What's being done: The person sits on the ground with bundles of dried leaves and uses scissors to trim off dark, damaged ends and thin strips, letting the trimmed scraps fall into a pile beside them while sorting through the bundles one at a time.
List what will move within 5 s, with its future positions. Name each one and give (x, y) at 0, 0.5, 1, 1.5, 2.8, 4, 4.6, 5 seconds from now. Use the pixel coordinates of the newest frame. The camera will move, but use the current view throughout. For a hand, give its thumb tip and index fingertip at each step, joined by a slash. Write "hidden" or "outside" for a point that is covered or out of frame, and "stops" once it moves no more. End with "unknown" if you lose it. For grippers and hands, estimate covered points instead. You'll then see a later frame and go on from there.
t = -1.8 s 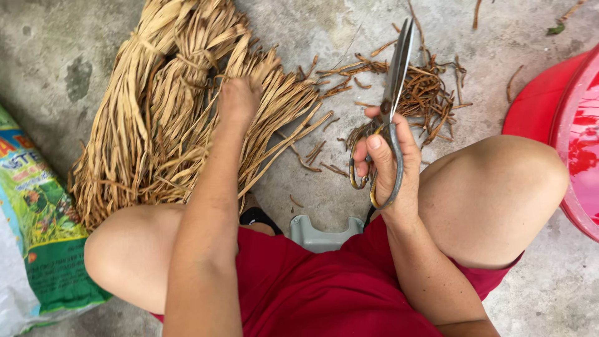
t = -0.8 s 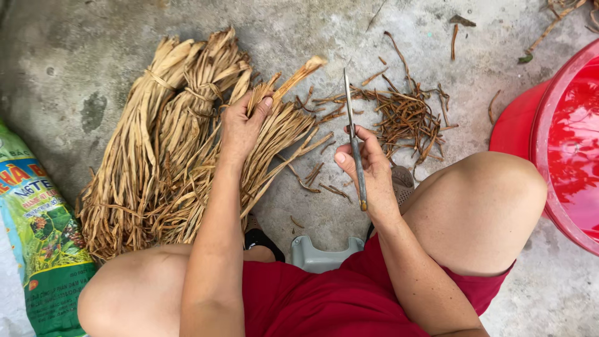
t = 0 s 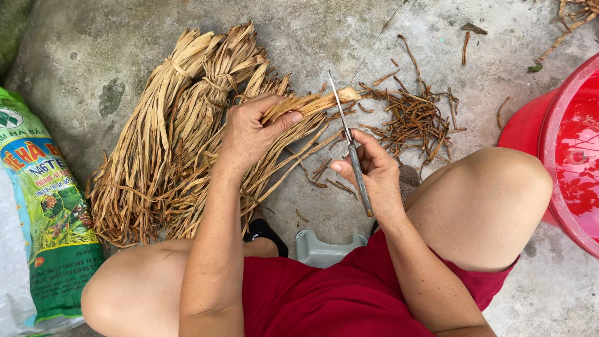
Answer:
metal scissors: (351, 142) (360, 137) (361, 138) (370, 139) (405, 127) (358, 143) (403, 132) (404, 130)
bunch of dried leaves: (285, 109) (313, 122) (322, 130) (317, 125) (302, 147) (306, 114) (326, 140) (322, 148)
left hand: (300, 118)/(293, 103) (334, 126)/(326, 123) (345, 134)/(337, 127) (335, 132)/(330, 127) (312, 147)/(306, 145) (322, 126)/(318, 113) (333, 145)/(323, 144) (325, 155)/(317, 144)
right hand: (334, 166)/(346, 134) (332, 163)/(364, 123) (334, 162)/(370, 127) (346, 158)/(364, 132) (392, 136)/(394, 123) (340, 161)/(352, 138) (389, 141)/(390, 128) (391, 139)/(392, 127)

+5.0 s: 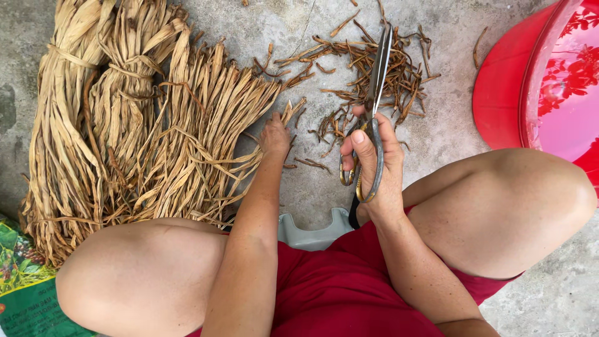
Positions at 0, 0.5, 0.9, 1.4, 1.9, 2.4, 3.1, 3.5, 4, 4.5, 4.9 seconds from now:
metal scissors: (370, 114) (362, 116) (318, 129) (312, 134) (318, 133) (331, 127) (353, 121) (359, 117) (316, 127) (309, 128) (325, 126)
bunch of dried leaves: (285, 120) (275, 93) (231, 100) (221, 113) (264, 120) (279, 126) (243, 97) (242, 102) (230, 92) (233, 107) (225, 94)
left hand: (289, 127)/(278, 116) (292, 100)/(287, 100) (253, 110)/(248, 99) (242, 127)/(235, 106) (284, 135)/(279, 114) (296, 140)/(291, 127) (256, 101)/(242, 105) (252, 109)/(238, 105) (251, 95)/(250, 90) (255, 117)/(252, 110) (242, 100)/(236, 105)
right hand: (356, 131)/(356, 110) (346, 132)/(350, 110) (304, 156)/(318, 119) (296, 166)/(311, 122) (296, 162)/(321, 114) (308, 150)/(324, 117) (337, 139)/(341, 114) (343, 133)/(345, 111) (296, 149)/(315, 114) (291, 151)/(307, 114) (312, 146)/(318, 116)

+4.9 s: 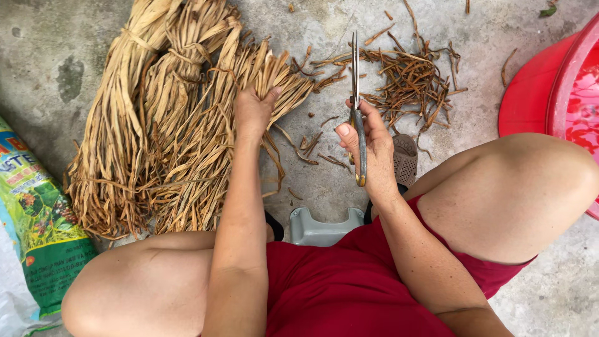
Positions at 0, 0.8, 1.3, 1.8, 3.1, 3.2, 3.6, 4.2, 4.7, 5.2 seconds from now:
metal scissors: (356, 110) (371, 106) (347, 110) (343, 112) (377, 106) (380, 105) (386, 104) (339, 115) (337, 113) (346, 112)
bunch of dried leaves: (264, 84) (282, 92) (289, 99) (292, 97) (257, 75) (285, 81) (300, 110) (276, 87) (286, 99) (300, 103)
left hand: (278, 91)/(272, 96) (294, 103)/(289, 102) (307, 124)/(299, 117) (315, 110)/(313, 102) (279, 84)/(270, 82) (294, 94)/(289, 95) (303, 122)/(296, 113) (296, 84)/(295, 79) (308, 104)/(306, 97) (321, 110)/(322, 107)
right hand: (342, 126)/(349, 103) (356, 120)/(364, 102) (330, 126)/(346, 97) (324, 137)/(341, 103) (364, 118)/(365, 99) (365, 117)/(366, 100) (371, 115)/(373, 100) (322, 136)/(340, 106) (317, 136)/(339, 101) (328, 132)/(338, 109)

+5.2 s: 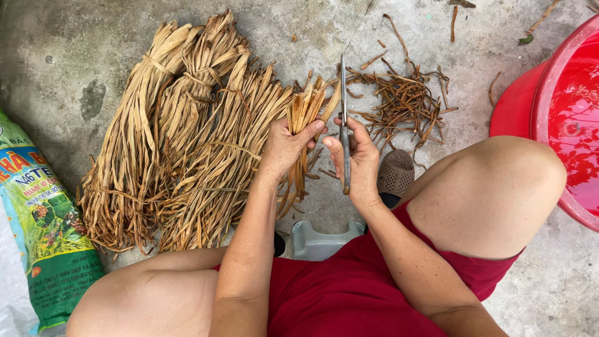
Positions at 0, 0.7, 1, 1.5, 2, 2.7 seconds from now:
metal scissors: (343, 124) (365, 120) (369, 121) (371, 122) (347, 126) (346, 137)
bunch of dried leaves: (301, 117) (285, 102) (286, 124) (286, 113) (278, 112) (288, 126)
left hand: (321, 124)/(322, 121) (289, 116)/(285, 117) (291, 134)/(283, 128) (295, 119)/(291, 122) (300, 121)/(300, 111) (314, 139)/(314, 129)
right hand: (327, 142)/(336, 122) (351, 131)/(355, 118) (355, 132)/(358, 120) (357, 132)/(360, 118) (326, 154)/(343, 118) (321, 172)/(341, 128)

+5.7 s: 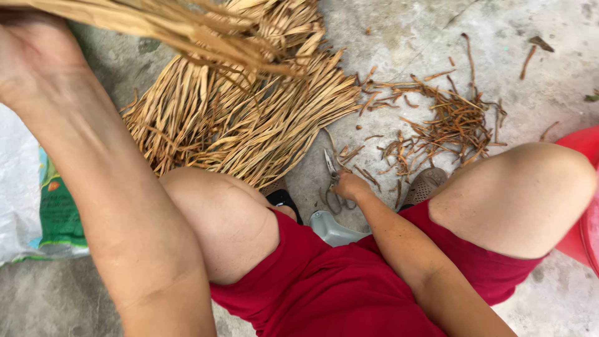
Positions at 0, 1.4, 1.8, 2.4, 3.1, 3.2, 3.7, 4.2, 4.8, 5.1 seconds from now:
metal scissors: (333, 178) (346, 171) stops
bunch of dried leaves: (159, 23) (299, 45) outside (489, 139) outside (593, 175) outside (471, 132) (570, 190) outside
right hand: (330, 190)/(335, 170) (414, 108)/(422, 98) (446, 147)/(463, 122) (504, 69)/(445, 49) outside/(576, 152) (588, 216)/(562, 211) outside (413, 114)/(411, 122) (552, 231)/(532, 227) outside

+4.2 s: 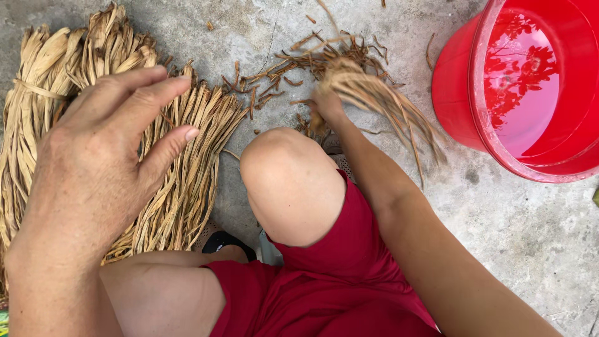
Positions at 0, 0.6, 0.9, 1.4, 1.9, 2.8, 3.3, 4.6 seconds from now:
metal scissors: (254, 198) (254, 198) (254, 198) (254, 198) (254, 198) (261, 189) (264, 187) (273, 83)
bunch of dried leaves: (360, 86) (452, 123) (514, 259) (448, 183) (420, 160) (363, 135) stops
single dried leaf strip: hidden hidden hidden hidden hidden hidden (188, 157) (229, 116)
left hand: (192, 132)/(181, 83) (210, 115)/(201, 69) (217, 119)/(211, 73) (202, 131)/(191, 88) (163, 146)/(146, 108) (183, 151)/(182, 149) (203, 158)/(195, 155) (226, 145)/(240, 130)
right hand: (301, 91)/(305, 99) (454, 165)/(440, 166) (523, 286)/(513, 288) (419, 141)/(410, 142) (383, 117)/(369, 129) (257, 208)/(257, 197) (269, 202)/(269, 183) (253, 124)/(262, 52)

